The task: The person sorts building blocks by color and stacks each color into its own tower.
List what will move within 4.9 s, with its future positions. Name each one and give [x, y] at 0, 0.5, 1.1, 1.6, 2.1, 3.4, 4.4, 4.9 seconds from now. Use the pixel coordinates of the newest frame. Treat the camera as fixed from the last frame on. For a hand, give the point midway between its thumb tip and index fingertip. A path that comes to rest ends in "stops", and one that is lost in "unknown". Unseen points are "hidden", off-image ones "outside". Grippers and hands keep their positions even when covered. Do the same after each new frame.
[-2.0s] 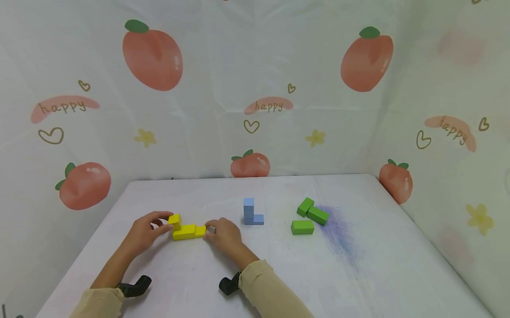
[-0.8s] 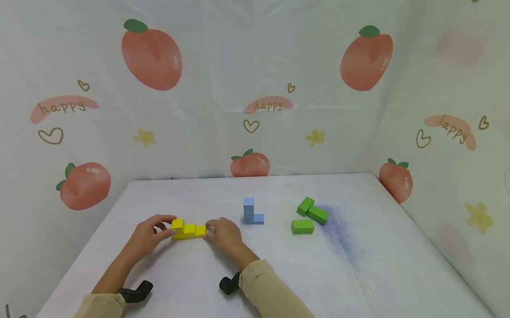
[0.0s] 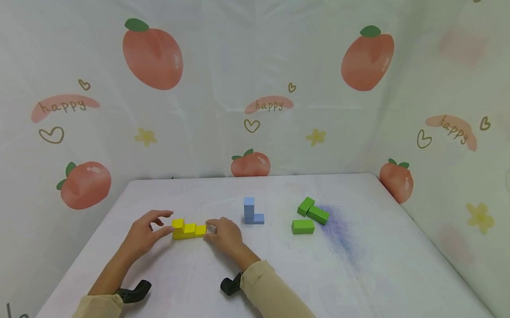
left hand: [169, 222] [181, 222] [205, 232] [232, 242] [257, 241] [287, 229] [295, 225] [295, 225]
right hand: [201, 233] [209, 236] [226, 245] [251, 244] [274, 235] [305, 223] stops

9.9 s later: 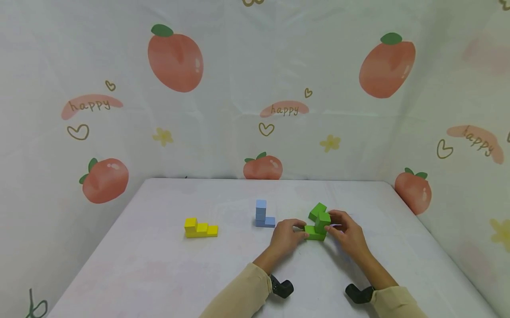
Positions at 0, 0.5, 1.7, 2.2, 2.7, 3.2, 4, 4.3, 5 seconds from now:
green rectangular block: [317, 210] [317, 210] [317, 210] [317, 210] [316, 211] [320, 210] [328, 211] [329, 211] [334, 206]
right hand: [326, 221] [326, 221] [332, 203] [324, 203] [318, 203] [327, 207] [335, 212] [335, 214] [341, 207]

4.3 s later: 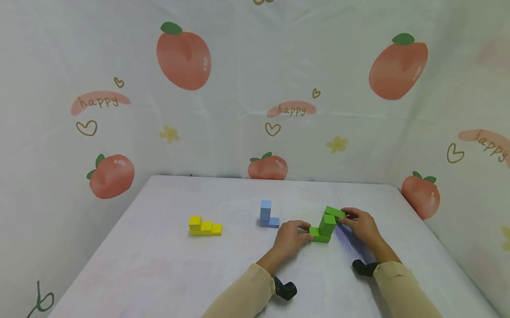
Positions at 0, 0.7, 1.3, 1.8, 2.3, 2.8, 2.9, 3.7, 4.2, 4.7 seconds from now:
left hand: [311, 233] [311, 233] [311, 233] [311, 233] [311, 234] [311, 234] [311, 234] [311, 233] [310, 232] [301, 241]
right hand: [341, 216] [347, 209] [345, 205] [344, 211] [344, 214] [343, 215] [343, 215] [344, 214] [351, 218] [360, 227]

